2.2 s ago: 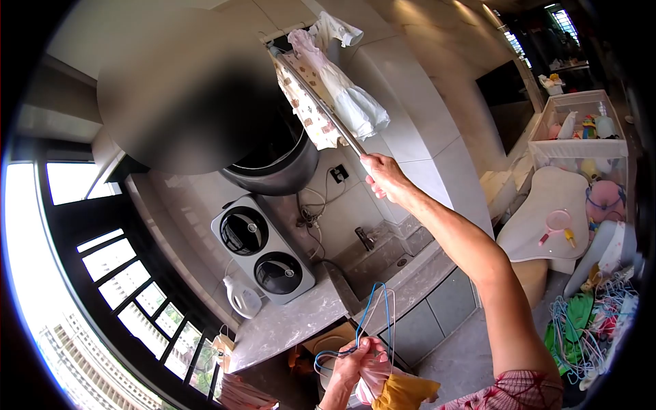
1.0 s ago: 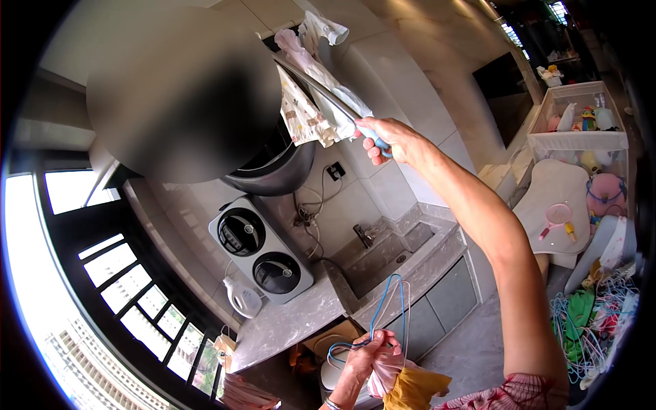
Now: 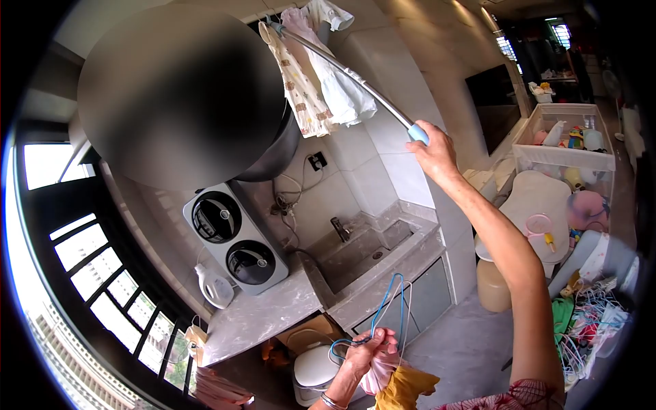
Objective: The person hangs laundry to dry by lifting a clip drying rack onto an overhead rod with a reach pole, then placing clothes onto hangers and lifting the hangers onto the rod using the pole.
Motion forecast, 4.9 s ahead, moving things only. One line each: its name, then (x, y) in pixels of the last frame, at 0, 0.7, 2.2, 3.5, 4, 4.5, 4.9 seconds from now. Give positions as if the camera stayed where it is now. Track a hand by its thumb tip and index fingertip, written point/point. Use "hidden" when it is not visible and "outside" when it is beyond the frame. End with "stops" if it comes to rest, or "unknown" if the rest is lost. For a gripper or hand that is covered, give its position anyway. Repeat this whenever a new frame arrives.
metal reach pole with blue fork: (355, 77) (343, 83) (361, 125) (398, 328) (416, 317) (421, 327) (419, 332)
pale pink hanger with yellow garment: (404, 377) (398, 379) (373, 385) (405, 381) (420, 363) (428, 374) (402, 378)
blue hanger with pink garment: (379, 357) (375, 359) (344, 365) (385, 351) (393, 365) (374, 385) (377, 383)
left hand: (381, 330)/(391, 333) (380, 333)/(389, 337) (338, 340)/(346, 343) (373, 312)/(376, 311) (389, 334)/(391, 334) (373, 357)/(374, 356) (372, 352)/(375, 352)
right hand: (410, 144)/(414, 131) (391, 145)/(394, 143) (380, 202)/(389, 192) (394, 359)/(395, 351) (416, 348)/(418, 346) (435, 365)/(439, 364) (432, 365)/(436, 363)

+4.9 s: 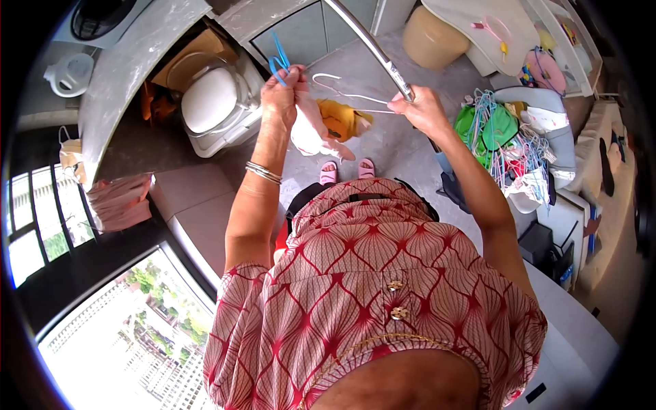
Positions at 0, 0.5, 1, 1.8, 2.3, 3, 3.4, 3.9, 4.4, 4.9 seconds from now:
metal reach pole with blue fork: (375, 49) (411, 55) (406, 34) (291, 44) (288, 33) (162, 126) (147, 260) (115, 270) (153, 331) (244, 393)
pale pink hanger with yellow garment: (343, 115) (320, 95) (281, 60) (224, 92) (250, 147) (250, 229) (244, 308) (234, 308) (273, 358) (352, 371)
blue hanger with pink garment: (308, 121) (274, 100) (297, 120) (259, 147) (221, 196) (250, 271) (270, 334) (267, 346) (292, 376) (396, 375)
left hand: (297, 68)/(301, 68) (240, 52)/(245, 49) (265, 78)/(271, 77) (221, 108)/(235, 108) (205, 144)/(210, 149) (203, 257)/(199, 264) (227, 339)/(227, 342) (204, 334)/(204, 338) (256, 394)/(257, 401) (371, 406)/(370, 408)
right hand: (391, 105)/(395, 104) (385, 109)/(389, 114) (357, 88)/(361, 93) (283, 134)/(280, 125) (279, 71)/(274, 51) (205, 175)/(204, 175) (192, 279)/(197, 276) (169, 269)/(172, 265) (205, 338)/(210, 336) (287, 386)/(287, 388)

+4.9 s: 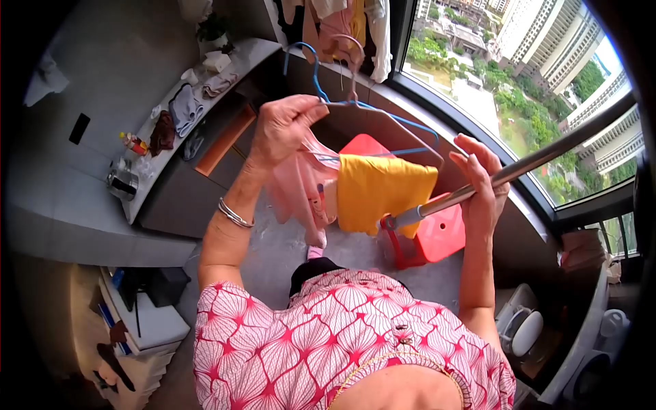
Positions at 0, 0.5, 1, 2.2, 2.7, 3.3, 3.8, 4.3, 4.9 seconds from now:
metal reach pole with blue fork: (533, 161) (175, 114) (213, 62) (256, 116) (268, 184) (254, 146) (181, 75) (190, 23) (180, 22)
pale pink hanger with yellow garment: (381, 179) (261, 96) (244, 72) (281, 186) (255, 292) (261, 246) (194, 116) (226, 64) (217, 30)
blue hanger with pink garment: (308, 179) (226, 113) (218, 100) (245, 147) (241, 236) (246, 188) (181, 70) (205, 44) (182, 42)
left hand: (324, 111)/(320, 104) (231, 89)/(232, 91) (226, 88)/(230, 82) (263, 127)/(269, 128) (274, 213)/(280, 217) (262, 143)/(268, 146) (180, 50)/(189, 50) (202, 32)/(205, 35) (191, 23)/(196, 28)
right hand: (475, 159)/(469, 147) (251, 155)/(260, 151) (253, 124)/(261, 125) (269, 159)/(281, 152) (264, 271)/(267, 284) (244, 221)/(248, 227) (188, 75)/(191, 87) (221, 30)/(221, 40) outside/(228, 8)

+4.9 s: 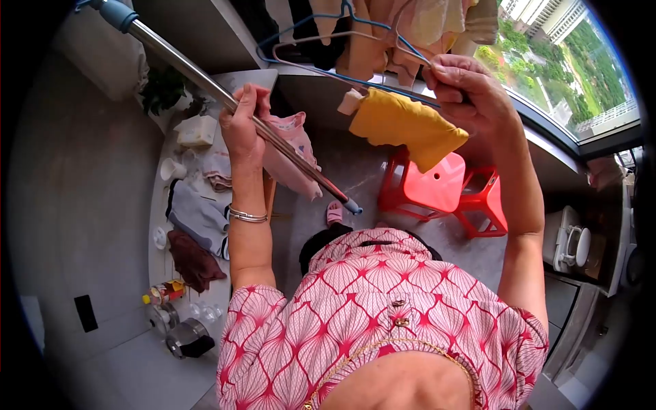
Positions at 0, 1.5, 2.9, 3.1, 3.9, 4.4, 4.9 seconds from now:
metal reach pole with blue fork: (215, 90) (284, 88) (176, 158) (175, 171) (179, 148) (184, 140) (182, 142)
pale pink hanger with yellow garment: (395, 115) (409, 158) (248, 36) (246, 11) outside (259, 3) outside
blue hanger with pink garment: (290, 138) (341, 146) (250, 154) (250, 153) (251, 144) (252, 138) (256, 139)
left hand: (244, 86)/(262, 93) (310, 101)/(317, 104) (225, 157)/(233, 161) (220, 165)/(228, 170) (229, 151)/(235, 158) stops
right hand: (436, 65)/(436, 83) (433, 121)/(428, 125) outside outside outside outside outside

